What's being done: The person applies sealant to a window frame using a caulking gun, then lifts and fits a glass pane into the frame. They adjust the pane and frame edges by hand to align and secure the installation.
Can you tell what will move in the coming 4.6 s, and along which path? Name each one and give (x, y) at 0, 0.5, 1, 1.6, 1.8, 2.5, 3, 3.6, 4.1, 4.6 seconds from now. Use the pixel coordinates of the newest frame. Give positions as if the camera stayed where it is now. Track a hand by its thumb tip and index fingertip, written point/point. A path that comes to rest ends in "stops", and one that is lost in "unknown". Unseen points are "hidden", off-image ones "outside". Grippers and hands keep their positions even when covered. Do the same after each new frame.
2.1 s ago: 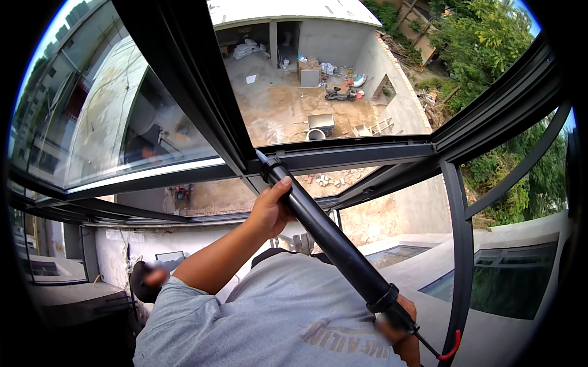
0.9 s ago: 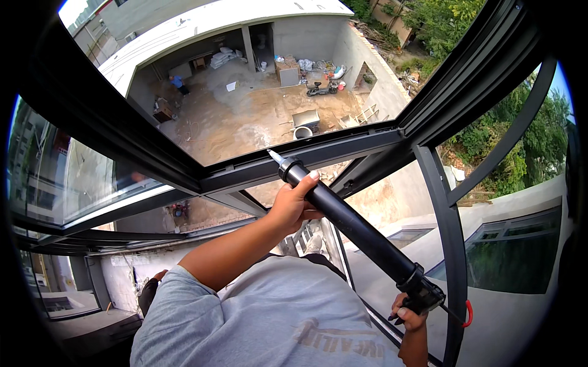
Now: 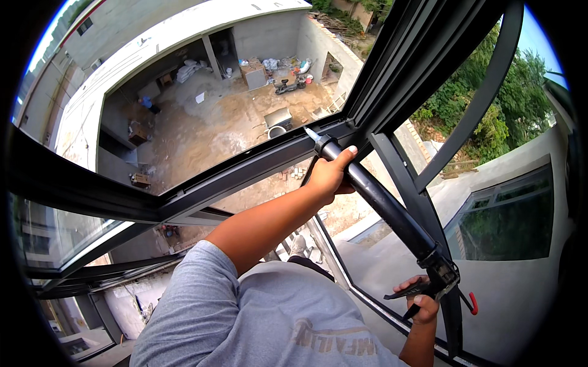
black caulking gun with red hook: (390, 209) (406, 208) (403, 211) (399, 215) (402, 214) (392, 225) (395, 233) (438, 321) (434, 331) (425, 330)
left hand: (354, 147)/(351, 164) (365, 140)/(362, 158) (374, 139)/(369, 154) (376, 136)/(372, 151) (378, 132)/(374, 147) (358, 114)/(384, 142) (371, 118)/(390, 144) (344, 231)/(336, 246) (241, 213)/(241, 221) (237, 210)/(234, 210)
right hand: (418, 297)/(418, 280) (421, 300)/(420, 281) (405, 303)/(405, 287) (393, 307)/(397, 283) (399, 317)/(399, 278) (392, 298)/(405, 283) (399, 309)/(416, 292) (414, 335)/(424, 327) (418, 338)/(419, 341) (414, 343)/(417, 342)

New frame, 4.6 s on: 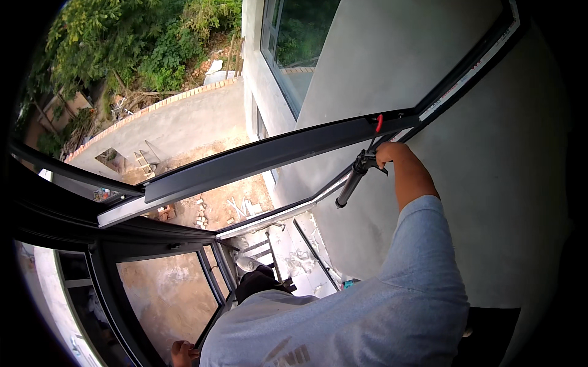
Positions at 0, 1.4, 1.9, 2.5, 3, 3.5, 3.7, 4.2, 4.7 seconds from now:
black caulking gun with red hook: (355, 178) (258, 329) (258, 329) hidden hidden hidden hidden hidden hidden
left hand: (185, 341)/(188, 341) (240, 359)/(241, 358) outside/(260, 365) (277, 361)/(280, 361) outside outside outside outside outside
right hand: (381, 169)/(381, 164) (262, 250)/(267, 247) (174, 278)/(177, 274) (184, 311)/(184, 308) (241, 351)/(231, 357) (246, 346)/(237, 352) (242, 338)/(234, 341) (212, 346)/(214, 347) (127, 340)/(127, 322)

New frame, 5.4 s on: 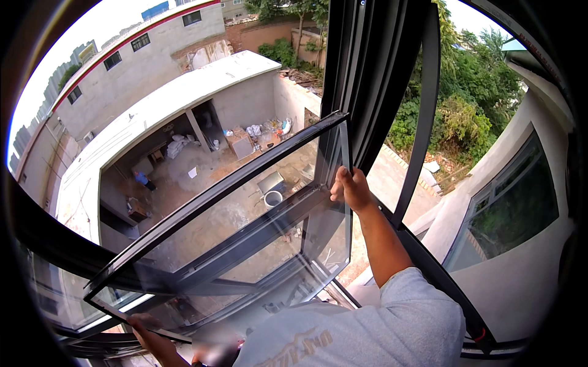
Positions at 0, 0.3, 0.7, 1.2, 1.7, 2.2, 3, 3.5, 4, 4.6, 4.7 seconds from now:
black-edged glass pane: (246, 240) (254, 231) (213, 271) (212, 272) (168, 295) (158, 241) (168, 198) (166, 195) (160, 196) (157, 200) (157, 200)
left hand: (129, 321)/(144, 319) (136, 310)/(153, 312) (151, 296)/(167, 300) (148, 286)/(166, 291) (112, 320)/(136, 314) unknown
right hand: (342, 170)/(336, 183) (344, 162)/(338, 176) (358, 150)/(354, 167) (363, 151)/(358, 167) (396, 134)/(381, 148) (454, 74)/(424, 68) (443, 37)/(420, 41) (435, 28)/(412, 33) (428, 26)/(403, 34) stops

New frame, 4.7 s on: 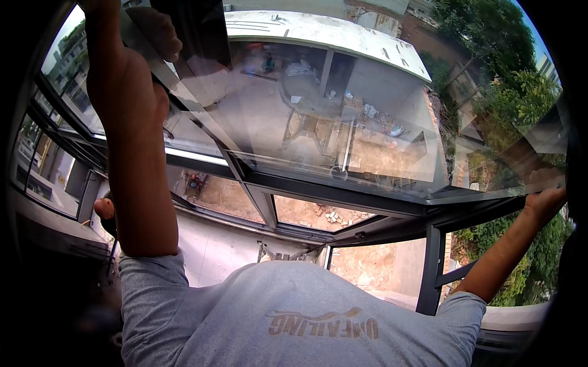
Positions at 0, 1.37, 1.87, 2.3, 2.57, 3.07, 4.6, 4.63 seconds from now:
black-edged glass pane: (340, 101) (378, 112) (391, 113) (380, 114) (344, 107) (339, 106) (447, 95) (448, 91)
right hand: (567, 180)/(554, 167) (566, 171)/(543, 154) (565, 171)/(541, 156) (563, 170)/(540, 157) (559, 167)/(544, 155) (558, 162)/(546, 153) (515, 131)/(535, 131) (515, 131)/(535, 131)

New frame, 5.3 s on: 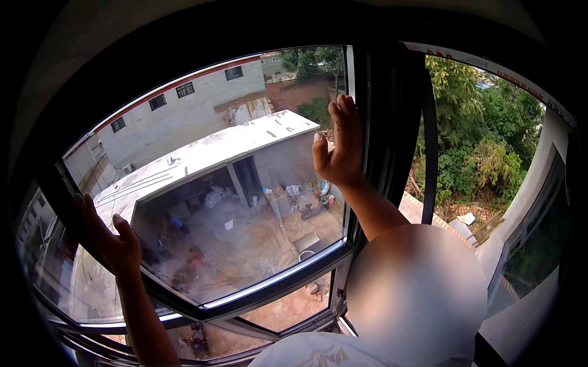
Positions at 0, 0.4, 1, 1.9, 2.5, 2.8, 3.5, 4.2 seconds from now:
black-edged glass pane: (225, 179) (192, 182) (190, 189) (247, 164) (258, 168) (245, 170) (253, 187) (199, 197)
long black glazing trim strip: (430, 147) (430, 147) (430, 147) (430, 147) (430, 147) (432, 164) (462, 182) (208, 160)
left hand: (111, 215)/(85, 192) (123, 179)/(88, 157) (138, 201)/(100, 183) (151, 190)/(113, 166) (145, 186)/(120, 162) (150, 188)/(122, 162) (151, 185)/(123, 160) (177, 190)/(145, 162)
right hand: (320, 135)/(335, 102) (338, 85)/(353, 55) (328, 87)/(342, 54) (289, 177)/(315, 141) (401, 221)/(411, 210) (422, 203)/(429, 196) (426, 212)/(421, 208) (290, 212)/(295, 186)

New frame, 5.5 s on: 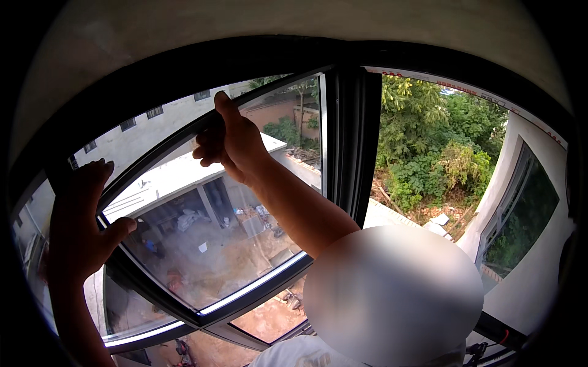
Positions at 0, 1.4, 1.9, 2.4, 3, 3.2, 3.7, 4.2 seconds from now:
long black glazing trim strip: (207, 121) (164, 96) (167, 97) (159, 97) (187, 90) (195, 90) (165, 100) (155, 108)
left hand: (116, 221)/(104, 168) (125, 150)/(78, 135) (131, 150)/(79, 136) (129, 153)/(79, 137) (121, 155)/(74, 141) unknown
right hand: (221, 92)/(201, 127) (224, 68)/(220, 99) (222, 68)/(218, 97) (224, 70)/(220, 99) (265, 83)/(291, 61) (271, 82)/(292, 64) (290, 75)/(300, 63) (266, 83)/(282, 64)

